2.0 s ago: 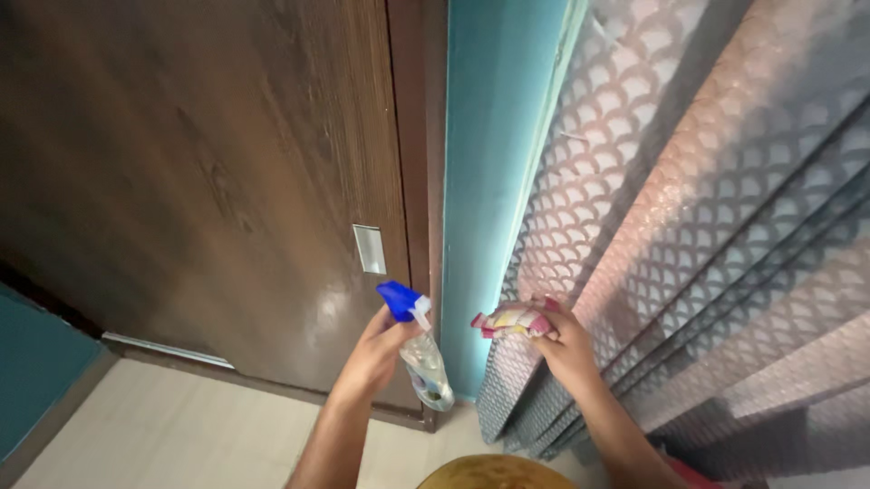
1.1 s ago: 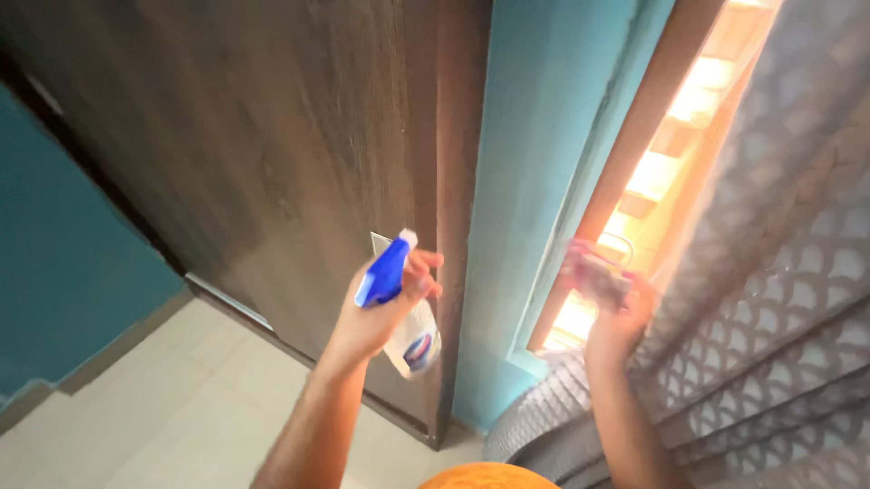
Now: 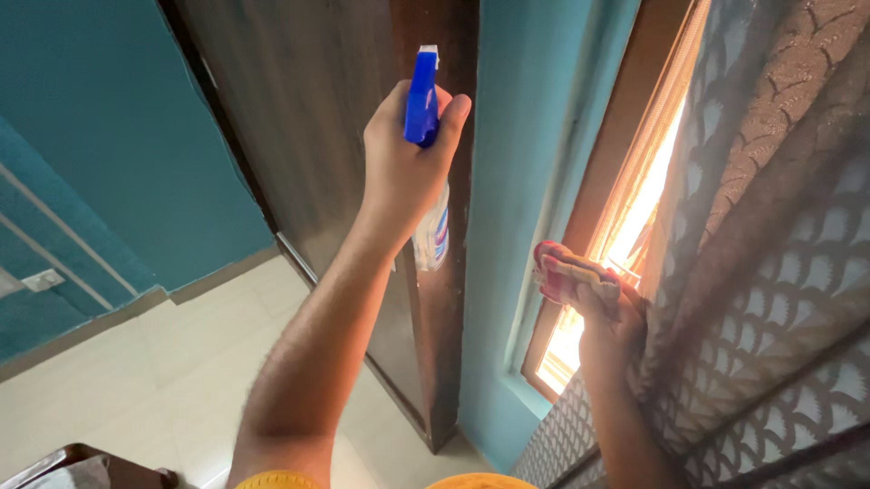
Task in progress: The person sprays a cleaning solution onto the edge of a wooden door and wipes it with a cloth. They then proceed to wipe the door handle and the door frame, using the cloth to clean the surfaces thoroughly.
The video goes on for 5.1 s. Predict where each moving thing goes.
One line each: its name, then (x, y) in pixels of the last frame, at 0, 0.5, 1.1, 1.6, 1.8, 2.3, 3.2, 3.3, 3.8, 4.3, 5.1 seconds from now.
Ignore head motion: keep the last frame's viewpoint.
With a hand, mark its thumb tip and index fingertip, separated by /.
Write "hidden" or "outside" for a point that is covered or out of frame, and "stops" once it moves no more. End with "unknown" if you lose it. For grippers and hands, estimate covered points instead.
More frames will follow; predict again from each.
clear spray bottle with blue nozzle: (430, 170) (441, 219) (438, 289) (417, 348) (404, 351) (305, 375) (56, 479) (43, 483) outside outside outside
pink and yellow checked cloth: (574, 277) (572, 285) (563, 293) (553, 300) (545, 300) (484, 317) (376, 362) (368, 362) (322, 372) (276, 357) (263, 315)
scallop-patterned curtain: (754, 278) (761, 281) (750, 289) (729, 290) (721, 298) (652, 324) (522, 424) stops
left hand: (464, 97)/(445, 114) (461, 144)/(447, 161) (457, 234)/(447, 241) (441, 296)/(433, 301) (425, 299)/(422, 295) (348, 320)/(345, 307) (194, 384)/(195, 372) (187, 388)/(185, 377) (129, 408)/(127, 397) (73, 424)/(70, 413) (68, 393)/(41, 392)
right hand: (582, 285)/(580, 271) (581, 287)/(557, 270) (576, 298)/(579, 285) (564, 303)/(564, 293) (556, 306)/(553, 292) (494, 323)/(501, 320) (382, 364)/(393, 358) (373, 366)/(384, 361) (323, 372)/(342, 371) (278, 356)/(296, 352) (263, 304)/(273, 307)

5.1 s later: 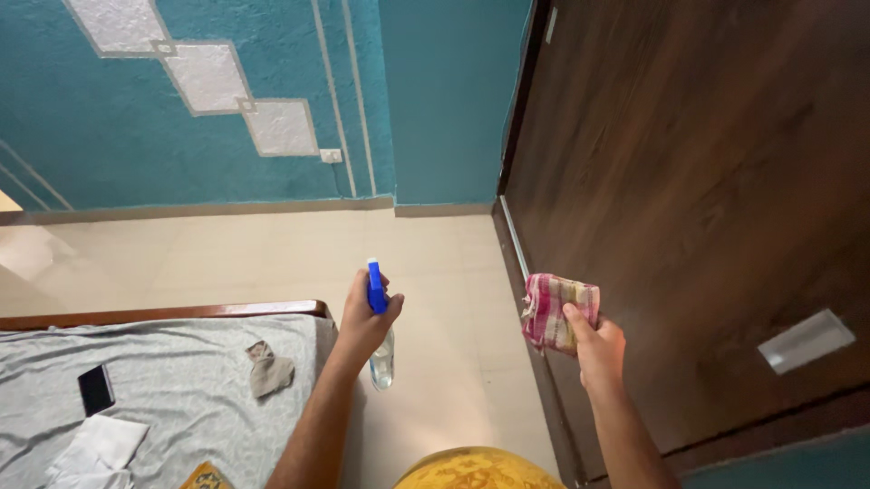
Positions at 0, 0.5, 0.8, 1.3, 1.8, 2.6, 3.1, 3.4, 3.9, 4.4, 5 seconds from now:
clear spray bottle with blue nozzle: (381, 330) (397, 293) (355, 288) (282, 310) (248, 310) (249, 305) (249, 283) (252, 269) (252, 269) (252, 269) hidden
pink and yellow checked cloth: (559, 312) (552, 302) (535, 303) (500, 300) (480, 311) (475, 328) (491, 317) (514, 315) (553, 342) (585, 384) (671, 488)
left hand: (401, 298)/(384, 285) (401, 301)/(385, 281) (381, 304)/(351, 284) (310, 307)/(279, 298) (273, 320)/(247, 311) (275, 313)/(261, 315) (312, 298)/(311, 299) (343, 261)/(345, 257) (381, 220)/(399, 217) (424, 228)/(449, 229) (519, 262)/(548, 264)
right hand: (570, 305)/(568, 309) (560, 306)/(556, 299) (543, 306)/(541, 301) (506, 302)/(506, 299) (487, 312)/(487, 311) (481, 330)/(483, 329) (495, 321)/(497, 318) (519, 317)/(525, 315) (559, 349)/(572, 335) (603, 395)/(609, 367) outside/(713, 479)

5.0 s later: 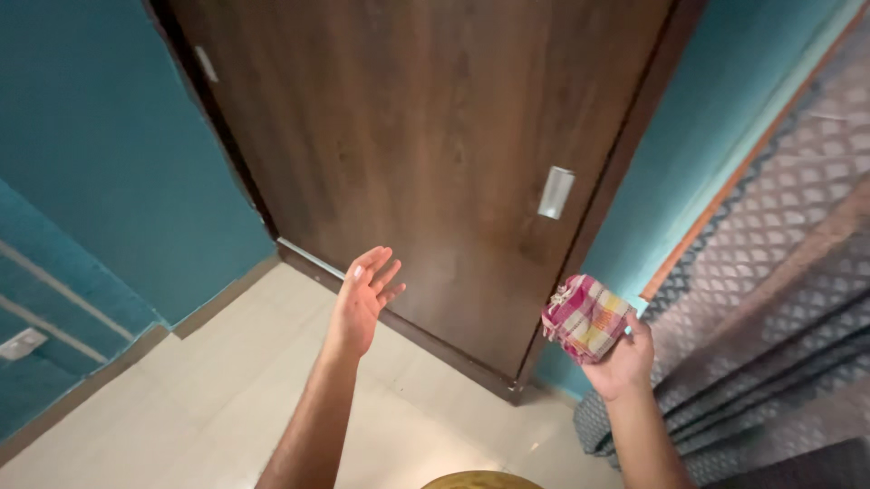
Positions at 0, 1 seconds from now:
pink and yellow checked cloth: (586, 318) (727, 369)
left hand: (358, 269)/(379, 250) (487, 283)/(503, 269)
right hand: (633, 311)/(595, 287) (798, 368)/(741, 339)

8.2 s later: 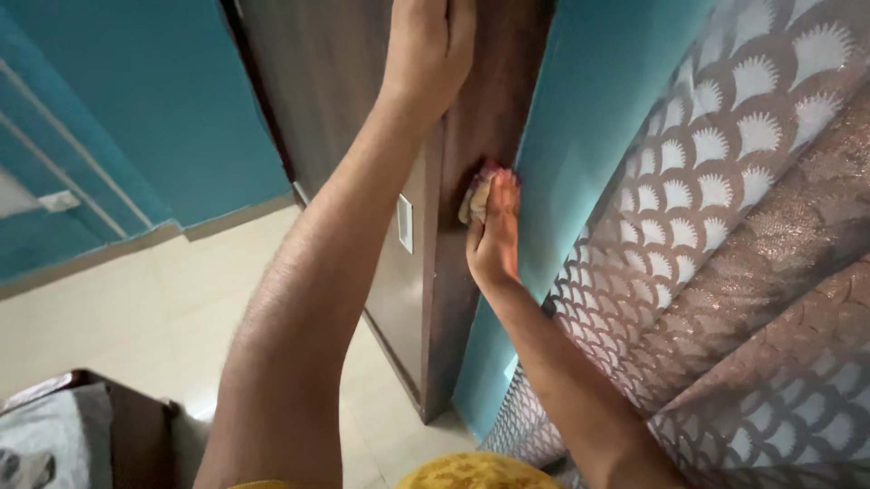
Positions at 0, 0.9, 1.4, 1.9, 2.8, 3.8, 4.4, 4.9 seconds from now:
pink and yellow checked cloth: (483, 193) (485, 224) (470, 248) (465, 251) (467, 170) (484, 147) (496, 131) (487, 161)
left hand: outside (427, 265)/(418, 226) (388, 304)/(383, 277) (321, 309)/(323, 288) (313, 305)/(313, 285) (330, 316)/(326, 294) (326, 320)/(325, 300) (323, 320)/(325, 302)
right hand: (482, 210)/(498, 175) (482, 235)/(506, 201) (466, 253)/(491, 238) (466, 248)/(470, 234) (442, 178)/(490, 156) (470, 169)/(482, 126) (488, 147)/(516, 109) (484, 174)/(508, 136)

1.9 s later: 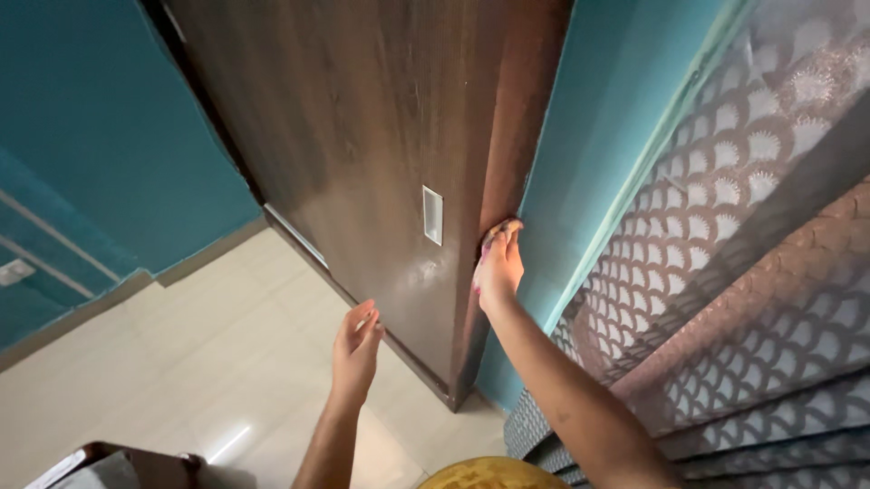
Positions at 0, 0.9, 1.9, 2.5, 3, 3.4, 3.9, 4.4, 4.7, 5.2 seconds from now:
pink and yellow checked cloth: (500, 236) (519, 151) (533, 126) (547, 107) (541, 138) (523, 176) (499, 208) (486, 229) (489, 211) (491, 148)
right hand: (502, 233)/(500, 220) (500, 162)/(535, 134) (522, 149)/(529, 106) (541, 124)/(563, 83) (540, 151)/(557, 110) (523, 187)/(541, 151) (481, 226)/(500, 195) (472, 252)/(485, 222) (473, 231)/(480, 201) (481, 170)/(489, 131)

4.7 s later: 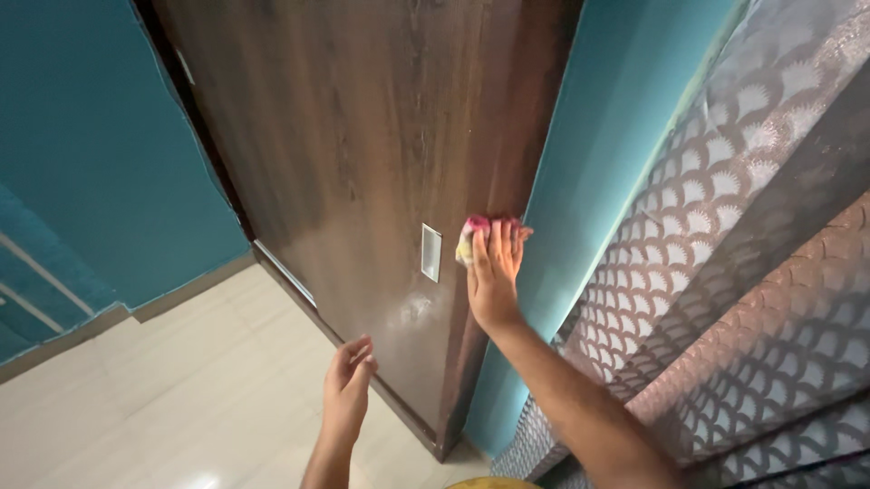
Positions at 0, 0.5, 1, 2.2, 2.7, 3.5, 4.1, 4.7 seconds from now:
pink and yellow checked cloth: (487, 239) (492, 179) (491, 184) (489, 181) (486, 166) (495, 152) (494, 140) (509, 41)
left hand: (368, 358)/(365, 339) (370, 355)/(368, 335) (478, 289)/(487, 250) (524, 215)/(537, 167) (518, 223)/(531, 186) (513, 221)/(534, 168) (521, 193)/(535, 149) (548, 91)/(560, 27)
right hand: (471, 258)/(478, 229) (482, 199)/(491, 164) (485, 193)/(508, 173) (595, 218)/(584, 202) (584, 170)/(578, 142) (608, 91)/(608, 80) (596, 135)/(592, 109) (588, 152)/(587, 110)

